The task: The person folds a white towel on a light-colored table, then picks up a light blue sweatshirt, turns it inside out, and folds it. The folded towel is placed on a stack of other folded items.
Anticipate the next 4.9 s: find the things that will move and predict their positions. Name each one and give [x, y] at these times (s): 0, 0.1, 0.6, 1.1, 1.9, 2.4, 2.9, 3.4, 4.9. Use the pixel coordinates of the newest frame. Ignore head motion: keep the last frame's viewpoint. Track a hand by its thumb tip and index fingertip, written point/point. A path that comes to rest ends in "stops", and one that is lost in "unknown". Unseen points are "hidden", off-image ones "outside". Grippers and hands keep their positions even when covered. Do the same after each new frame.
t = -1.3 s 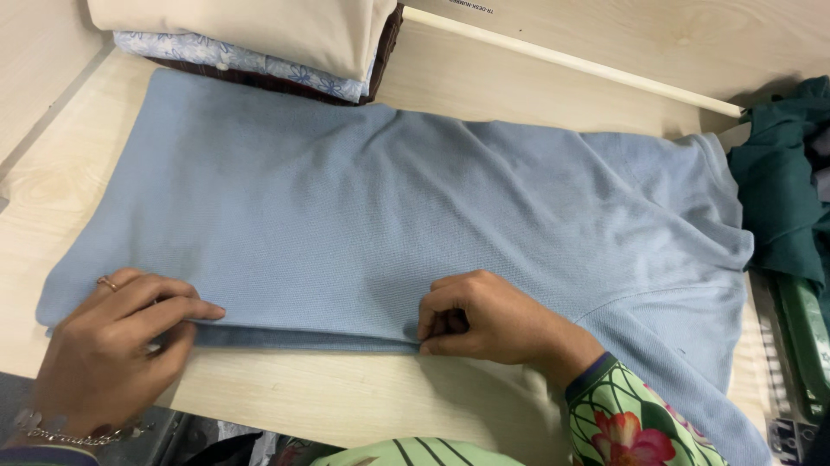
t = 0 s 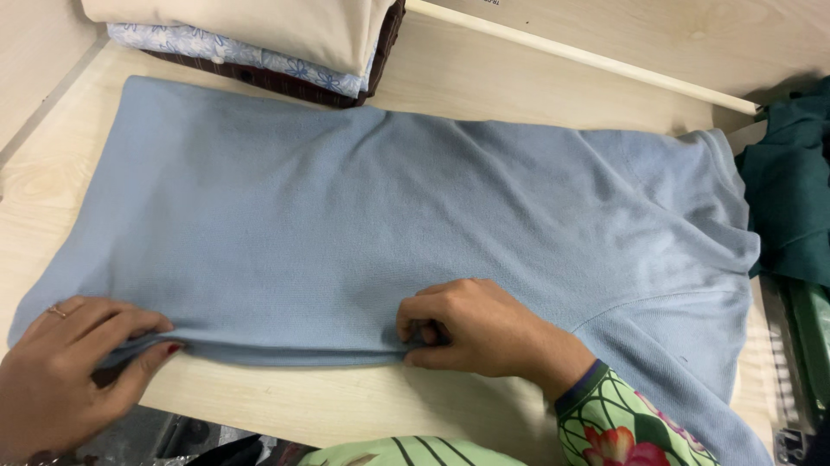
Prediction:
light blue sweatshirt: [409, 236] [407, 227] [388, 223] [390, 227] [384, 249] [397, 249] stops
left hand: [171, 355]/[156, 334] [168, 332]/[154, 311] [61, 294]/[69, 276] [90, 273]/[35, 245] [304, 205]/[245, 167] [259, 154]/[183, 120] [431, 220]/[411, 153] [274, 137]/[219, 94] [351, 203]/[315, 159]
right hand: [411, 363]/[414, 340] [407, 349]/[410, 328] [385, 339]/[386, 331] [369, 338]/[377, 327] [495, 228]/[519, 192] [584, 198]/[625, 169] [447, 218]/[457, 167] [580, 193]/[620, 160] [607, 265]/[620, 229]

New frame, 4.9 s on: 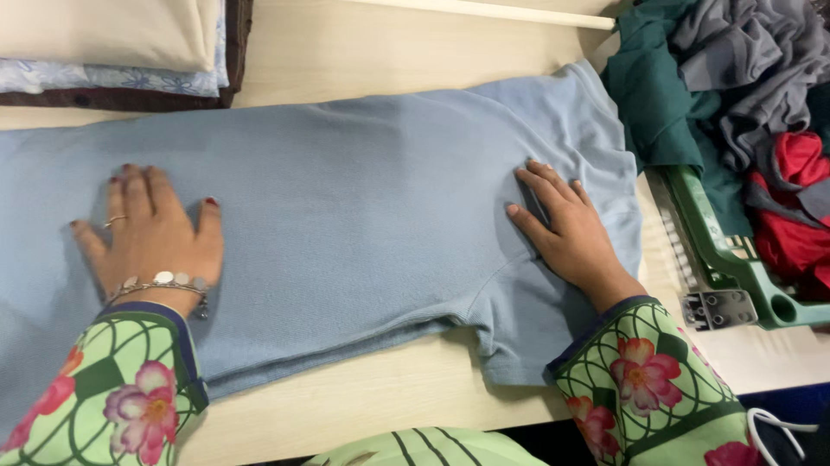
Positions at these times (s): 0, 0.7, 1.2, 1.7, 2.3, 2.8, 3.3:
light blue sweatshirt: [292, 236] [319, 221] [338, 221] [321, 231] [299, 231] [299, 231] [291, 232]
left hand: [224, 201]/[164, 157] [489, 356]/[494, 339] [524, 304]/[512, 271] [482, 271]/[475, 257] [427, 247]/[365, 229] [416, 255]/[374, 252] [405, 219]/[351, 222]
right hand: [513, 213]/[523, 173] [582, 293]/[565, 264] [582, 310]/[578, 278] [643, 231]/[640, 219] [517, 162]/[540, 153] [518, 116]/[529, 108] [508, 134]/[520, 128]

